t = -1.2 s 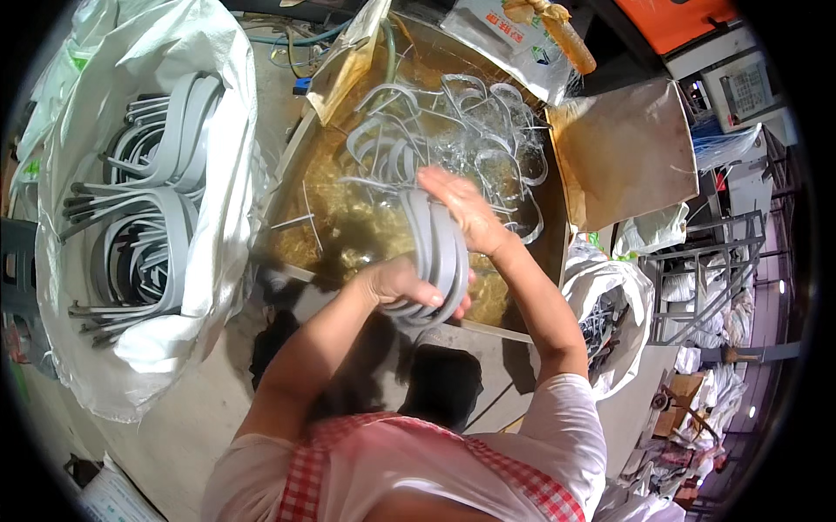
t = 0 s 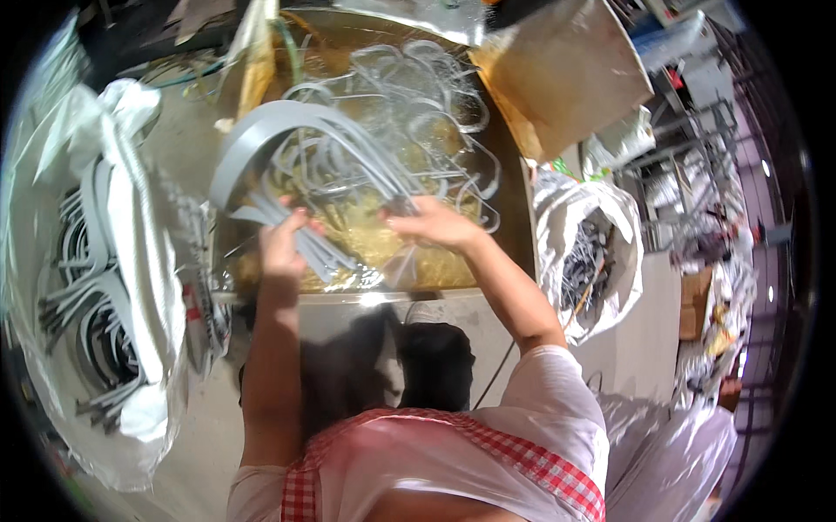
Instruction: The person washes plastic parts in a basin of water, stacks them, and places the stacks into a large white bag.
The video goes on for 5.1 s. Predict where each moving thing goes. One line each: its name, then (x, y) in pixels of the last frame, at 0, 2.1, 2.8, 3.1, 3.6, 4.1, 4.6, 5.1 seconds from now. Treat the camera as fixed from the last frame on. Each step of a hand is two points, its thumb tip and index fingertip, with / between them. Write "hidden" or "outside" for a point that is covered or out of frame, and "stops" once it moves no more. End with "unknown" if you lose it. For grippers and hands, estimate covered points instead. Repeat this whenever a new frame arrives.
stack of gray curved plastic parts: (303, 163) hidden (66, 333) stops
stack of gray curved plastic parts: hidden hidden hidden hidden hidden hidden (342, 224) (321, 247)
right hand: (389, 231)/(383, 219) (78, 174)/(83, 129) (364, 235)/(363, 224) (297, 180)/(313, 161) (289, 195)/(297, 166) (321, 226)/(325, 214) (356, 270)/(342, 234) (423, 192)/(417, 188)

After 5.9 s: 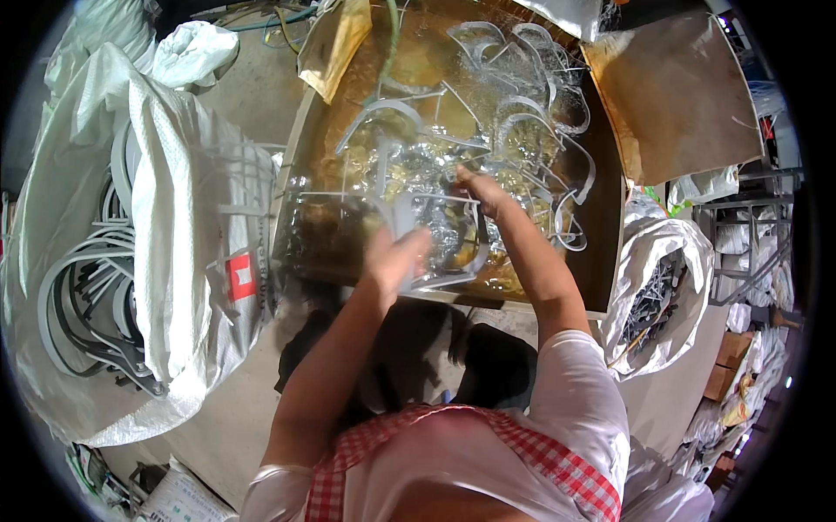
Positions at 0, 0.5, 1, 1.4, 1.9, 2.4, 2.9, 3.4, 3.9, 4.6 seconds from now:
stack of gray curved plastic parts: (408, 235) (370, 205) (390, 198) (383, 192) (415, 221) (395, 217) (383, 204) (398, 215) (391, 228) (373, 191)
left hand: (425, 231)/(417, 229) (365, 199)/(365, 201) (363, 185)/(369, 191) (427, 236)/(415, 222) (433, 221)/(436, 217) (408, 234)/(413, 223) (395, 231)/(393, 205) (403, 256)/(392, 212) (400, 275)/(389, 250) (401, 239)/(395, 225)
right hand: (455, 170)/(449, 180) (484, 192)/(491, 175) (448, 227)/(451, 218) (529, 203)/(532, 211) (483, 224)/(475, 227) (459, 213)/(456, 190) (488, 211)/(470, 192) (481, 147)/(476, 153) (409, 139)/(419, 145) (565, 85)/(545, 70)

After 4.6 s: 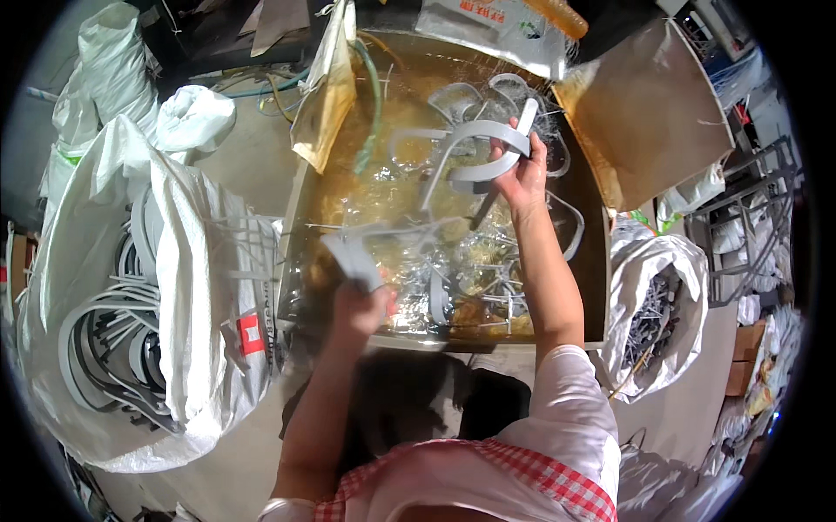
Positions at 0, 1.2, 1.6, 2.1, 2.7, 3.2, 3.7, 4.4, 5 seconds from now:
stack of gray curved plastic parts: (366, 254) (381, 261) (387, 246) (425, 251) (431, 307) (437, 209) (401, 204) (399, 197) (426, 181)
left hand: (394, 296)/(388, 284) (381, 259)/(384, 243) (431, 283)/(424, 252) (454, 323)/(456, 292) (421, 344)/(456, 303) (414, 263)/(377, 234) (397, 266)/(388, 247) (376, 263)/(362, 252) (336, 423)/(173, 304)
right hand: (532, 136)/(513, 125) (572, 215)/(567, 221) (464, 262)/(475, 239) (464, 239)/(451, 199) (431, 279)/(421, 251) (467, 234)/(472, 208) (493, 307)/(442, 274) (658, 289)/(668, 275) (430, 245)/(424, 230)

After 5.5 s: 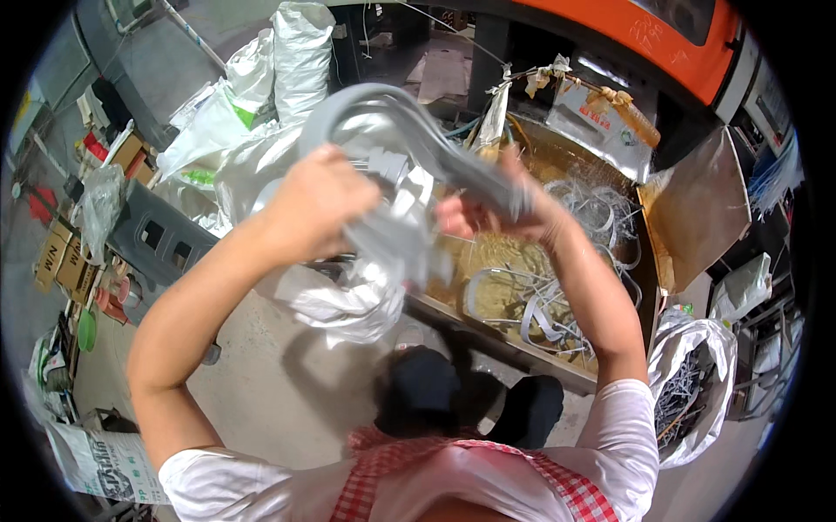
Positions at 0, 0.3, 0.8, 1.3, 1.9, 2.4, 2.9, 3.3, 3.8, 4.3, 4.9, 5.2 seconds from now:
stack of gray curved plastic parts: (398, 163) (377, 117) (369, 184) (369, 161) stops
stack of gray curved plastic parts: hidden hidden hidden (504, 293) (485, 299) (518, 265) (541, 277) (517, 268) (516, 246) (513, 242) (517, 279) (518, 278)
left hand: (358, 211)/(361, 195) (366, 106)/(360, 116) (366, 204)/(352, 170) (402, 226)/(399, 183) (470, 301)/(467, 303) (493, 256)/(495, 249) (533, 278)/(535, 265) (523, 285)/(523, 283) (507, 268)/(504, 266) (507, 252)/(506, 256) (528, 264)/(531, 268) (521, 263)/(528, 264)
right hand: (492, 155)/(453, 171) (430, 135)/(437, 148) (430, 132)/(429, 137) (523, 292)/(524, 287) (521, 330)/(551, 314) (575, 298)/(576, 297) (533, 291)/(540, 282) (563, 288)/(561, 292) (574, 289)/(579, 277) (601, 279)/(606, 283) (535, 315)/(532, 292) (546, 313)/(553, 274)

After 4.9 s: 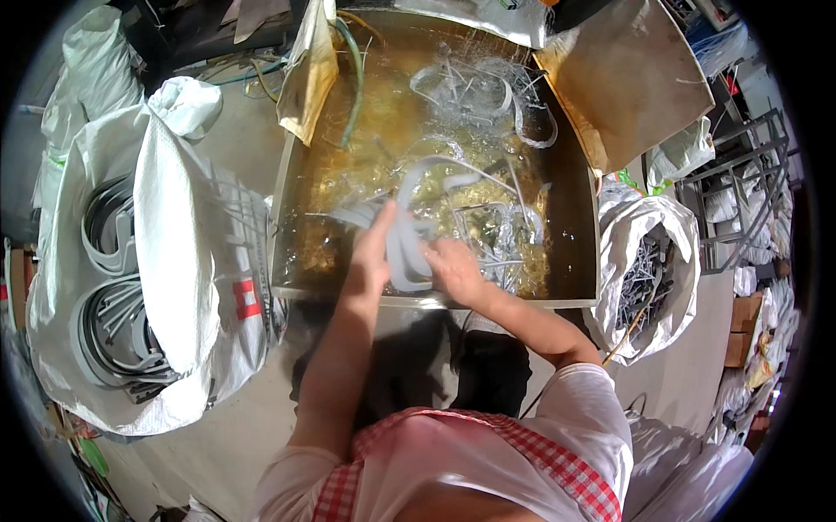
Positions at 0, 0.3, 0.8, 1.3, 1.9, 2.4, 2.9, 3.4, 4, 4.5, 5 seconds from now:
stack of gray curved plastic parts: (392, 235) (393, 236) (378, 205) (425, 242) (421, 238) (402, 148) (375, 159) (484, 196) (375, 161) (171, 310) (112, 240)
left hand: (399, 213)/(408, 213) (388, 217)/(400, 210) (421, 243)/(417, 211) (446, 285)/(462, 246) (395, 223)/(408, 211) (402, 210)/(363, 185) (384, 208)/(367, 194) (413, 235)/(414, 188) (350, 223)/(335, 199) (149, 296)/(106, 256) (94, 185)/(104, 151)
right hand: (435, 268)/(419, 244) (448, 264)/(439, 213) (516, 205)/(497, 190) (421, 202)/(400, 173) (424, 197)/(414, 179) (451, 159)/(448, 141) (447, 206)/(444, 176) (454, 238)/(453, 208) (438, 226)/(458, 162) (317, 316)/(340, 179) (176, 134)/(178, 126)

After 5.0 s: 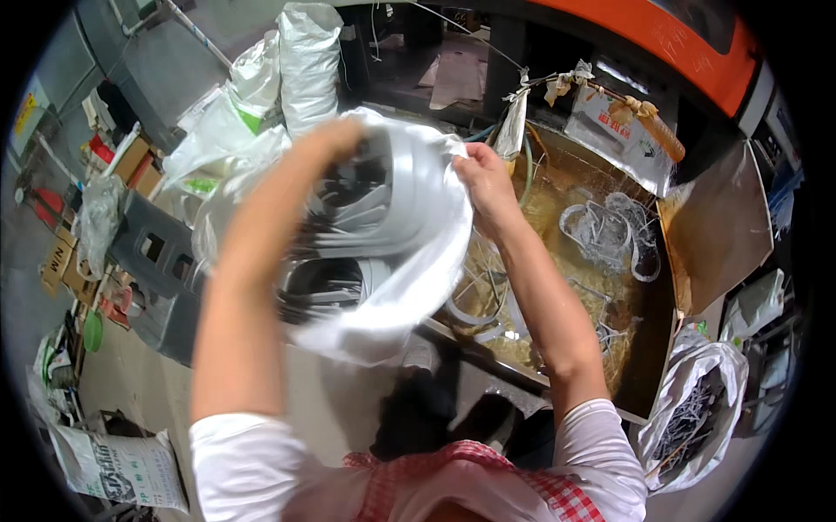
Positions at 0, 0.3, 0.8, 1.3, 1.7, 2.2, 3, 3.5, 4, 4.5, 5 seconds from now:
stack of gray curved plastic parts: (385, 189) (392, 196) (364, 179) stops
small stack of gray curved plastic parts: hidden hidden (535, 294) (535, 294) (517, 280) (516, 284) (567, 278) (528, 300) (524, 313) (512, 318) (511, 308)
gray curved plastic part: hidden hidden hidden hidden hidden hidden hidden hidden (522, 271) (502, 298) (502, 274)
left hand: (353, 145)/(370, 128) (379, 150)/(378, 149) (307, 112)/(308, 94) (507, 337)/(510, 328) (531, 317)/(529, 310) (511, 305)/(497, 295) (532, 310)/(538, 298) (533, 306)/(539, 301) (546, 336)/(546, 330) (546, 341)/(546, 341) (542, 330)/(541, 337)
right hand: (455, 160)/(453, 155) (447, 163)/(445, 155) (589, 274)/(591, 269) (523, 334)/(532, 309) (510, 313)/(509, 305) (498, 325)/(498, 318) (559, 307)/(562, 295) (532, 344)/(540, 313) (554, 272)/(554, 259) (517, 291)/(510, 282) (528, 270)/(529, 255)

